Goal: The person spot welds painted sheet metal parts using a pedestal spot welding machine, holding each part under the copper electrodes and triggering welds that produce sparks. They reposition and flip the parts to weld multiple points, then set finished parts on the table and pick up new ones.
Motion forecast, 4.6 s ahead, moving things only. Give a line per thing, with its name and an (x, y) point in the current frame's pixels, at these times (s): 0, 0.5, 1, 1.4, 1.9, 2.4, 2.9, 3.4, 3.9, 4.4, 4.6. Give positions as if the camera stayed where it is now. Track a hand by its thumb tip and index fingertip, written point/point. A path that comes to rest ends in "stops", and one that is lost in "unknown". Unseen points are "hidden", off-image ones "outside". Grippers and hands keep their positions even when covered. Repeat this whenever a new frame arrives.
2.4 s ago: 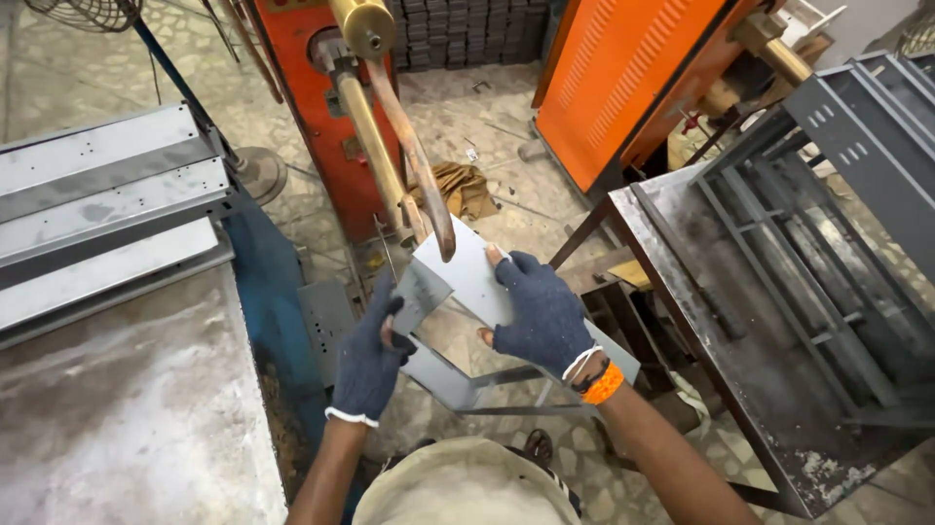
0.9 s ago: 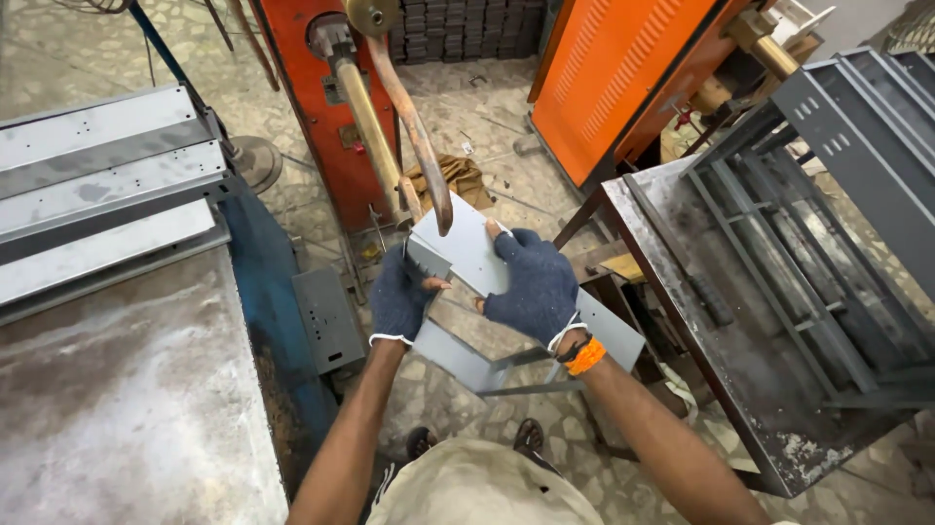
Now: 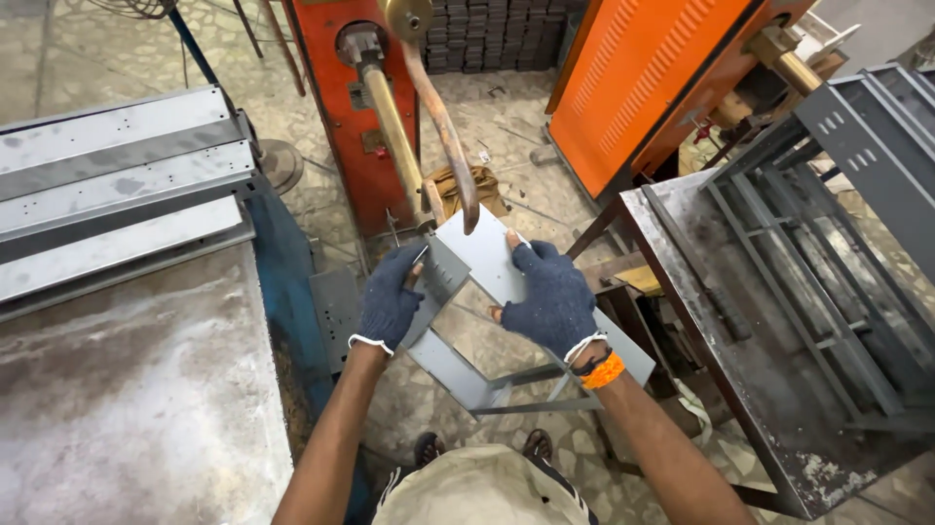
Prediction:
grey sheet metal frame: (504, 321) (510, 314) (512, 316) (511, 314) (515, 315) (514, 313) (525, 312) (536, 305) stops
left hand: (424, 267)/(422, 245) (424, 254)/(422, 245) (425, 250)/(425, 237) (435, 238)/(434, 217) (444, 245)/(428, 218) (479, 263)/(434, 224) (473, 256)/(442, 228) (473, 253)/(438, 236) (472, 258)/(440, 230) (472, 254)/(439, 225) (458, 257)/(437, 227)

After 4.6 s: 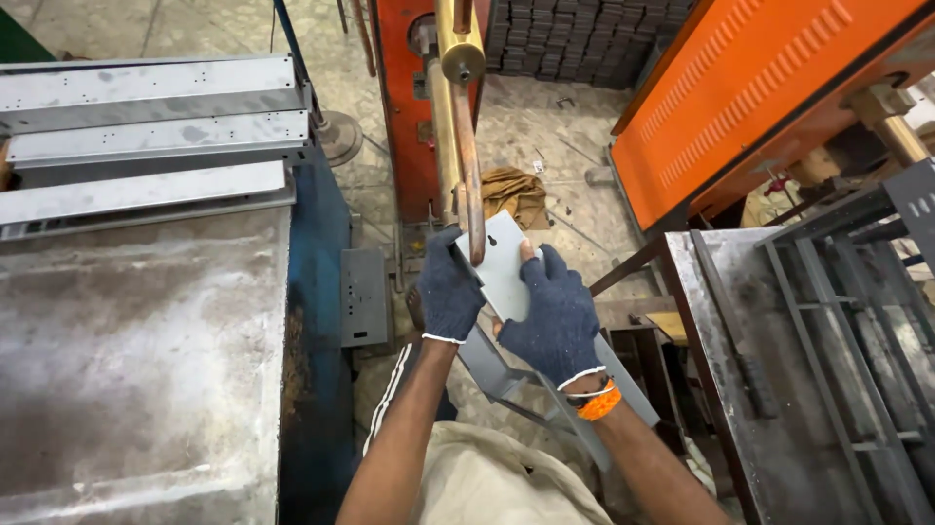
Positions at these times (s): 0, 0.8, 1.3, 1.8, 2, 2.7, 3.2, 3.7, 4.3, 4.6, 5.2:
grey sheet metal frame: (538, 330) (539, 330) (542, 333) (540, 337) (533, 332) (528, 324) (552, 316) (564, 304) (553, 311) (534, 345) (510, 366)
left hand: (474, 269)/(459, 235) (470, 269)/(456, 235) (473, 268)/(460, 238) (478, 259)/(455, 234) (466, 258)/(448, 230) (484, 268)/(447, 222) (504, 290)/(463, 249) (510, 291)/(463, 257) (503, 295)/(464, 251) (491, 300)/(465, 247) (483, 306)/(476, 252)
right hand: (497, 323)/(528, 242) (503, 322)/(523, 240) (501, 327)/(526, 245) (495, 324)/(526, 247) (489, 319)/(529, 233) (484, 312)/(520, 230) (519, 319)/(537, 229) (533, 317)/(532, 228) (522, 324)/(532, 236) (505, 335)/(539, 260) (486, 349)/(549, 279)

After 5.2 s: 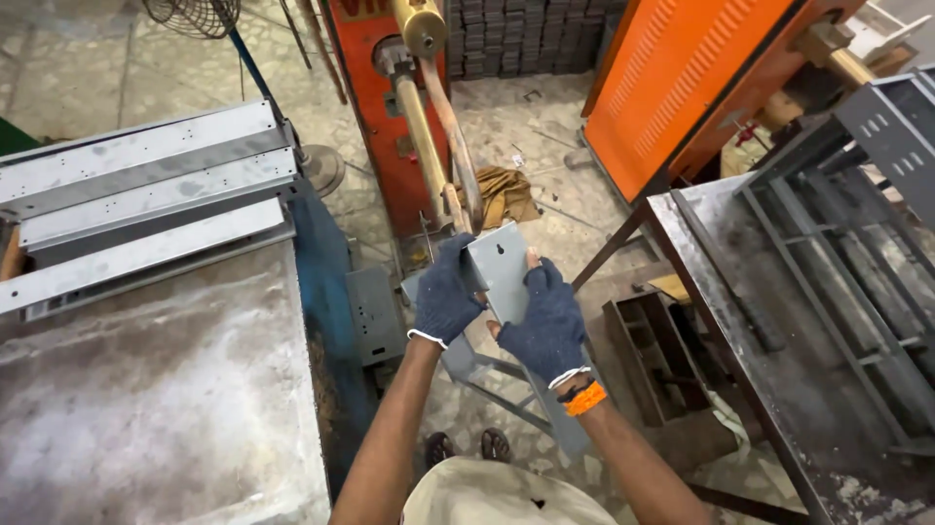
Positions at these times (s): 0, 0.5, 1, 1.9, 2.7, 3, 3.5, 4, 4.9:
grey sheet metal frame: (519, 338) (542, 319) (563, 292) (558, 264) (558, 280) (543, 310) (537, 336) (552, 361) (539, 366)
small flat metal strip: (473, 270) (478, 270) (481, 268) (482, 268) (483, 268) (477, 267) (473, 274) (488, 306) (416, 281)
left hand: (483, 288)/(468, 238) (493, 288)/(464, 240) (507, 274)/(460, 238) (510, 268)/(456, 242) (508, 274)/(461, 238) (496, 282)/(459, 238) (493, 292)/(465, 245) (477, 307)/(475, 272) (406, 299)/(417, 318)
right hand: (494, 327)/(540, 249) (508, 316)/(554, 243) (527, 291)/(536, 215) (535, 278)/(527, 201) (531, 292)/(534, 209) (515, 306)/(539, 233) (511, 322)/(547, 249) (527, 354)/(551, 262) (624, 424)/(697, 290)

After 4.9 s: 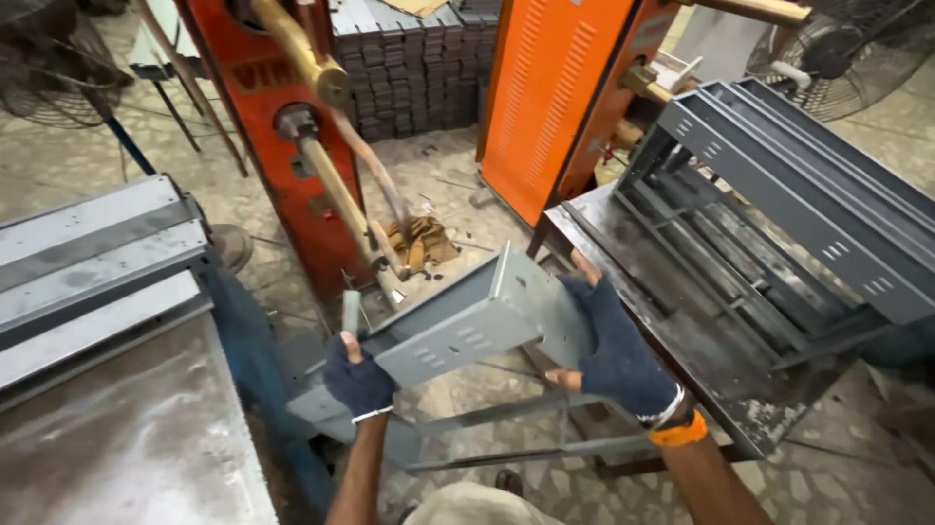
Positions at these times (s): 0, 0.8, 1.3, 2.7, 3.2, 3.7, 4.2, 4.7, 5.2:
grey sheet metal frame: (475, 357) (390, 360) (369, 371) (385, 472) (384, 467) (403, 450) (396, 422) (368, 360) (361, 355)
small flat metal strip: (351, 315) (409, 280) hidden (417, 336) (362, 347) (366, 360) (352, 333) (316, 272) (306, 271)
left hand: (344, 333)/(359, 351) (409, 304)/(409, 310) (393, 348)/(385, 323) (402, 344)/(413, 363) (347, 357)/(362, 375) (352, 375)/(362, 394) (338, 350)/(354, 371) (313, 285)/(324, 304) (302, 284)/(315, 297)
right hand: (548, 376)/(576, 255) (517, 336)/(534, 286) (446, 383)/(454, 363) (469, 443)/(460, 400) (433, 422)/(413, 380) (450, 398)/(433, 368) (436, 383)/(445, 302) (398, 306)/(403, 238) (392, 300)/(402, 243)

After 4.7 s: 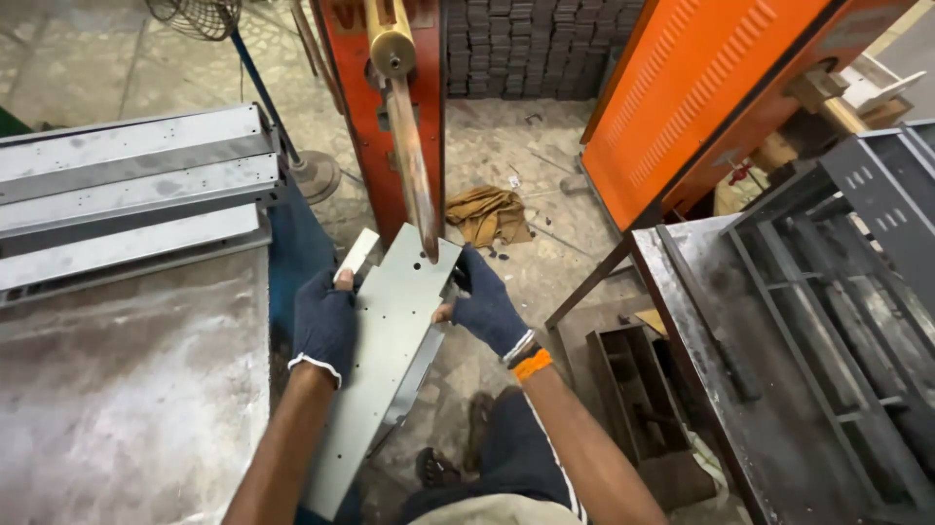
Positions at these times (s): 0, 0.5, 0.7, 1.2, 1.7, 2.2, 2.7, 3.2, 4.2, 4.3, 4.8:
grey sheet metal frame: (383, 365) (380, 351) (379, 343) (373, 359) (384, 348) (388, 349) (384, 349) (380, 350) (376, 354) (377, 356) (377, 367)
small flat metal strip: (356, 255) (348, 249) (357, 249) (400, 320) (488, 263) (454, 238) (447, 235) hidden hidden hidden (451, 264)
left hand: (348, 269)/(356, 290) (340, 262)/(351, 278) (350, 265)/(361, 274) (381, 326)/(384, 315) (392, 286)/(372, 251) (394, 287)/(371, 254) (392, 287)/(373, 253) (390, 284)/(372, 256) (388, 293)/(369, 264) (389, 296)/(370, 267) (387, 289)/(370, 273)
right hand: (429, 316)/(458, 240) (430, 300)/(458, 238) (433, 303)/(456, 236) (412, 335)/(434, 302) (505, 275)/(500, 268) (466, 254)/(460, 232) (453, 242)/(441, 237) (421, 283)/(445, 232) (425, 291)/(443, 245) (429, 292)/(441, 246) (447, 281)/(436, 258)

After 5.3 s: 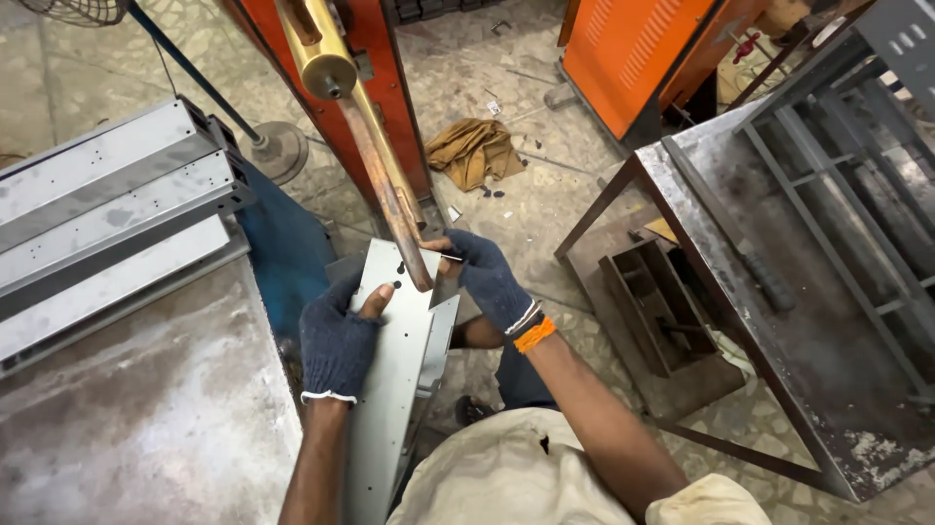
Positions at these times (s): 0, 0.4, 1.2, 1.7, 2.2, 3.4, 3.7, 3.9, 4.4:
right hand: (447, 263)/(433, 244) (439, 261)/(428, 244) (437, 263)/(427, 249) (434, 261)/(424, 249) (432, 263)/(425, 253) (411, 297)/(432, 246) (426, 272)/(426, 257) (436, 259)/(427, 255) (459, 241)/(422, 249)

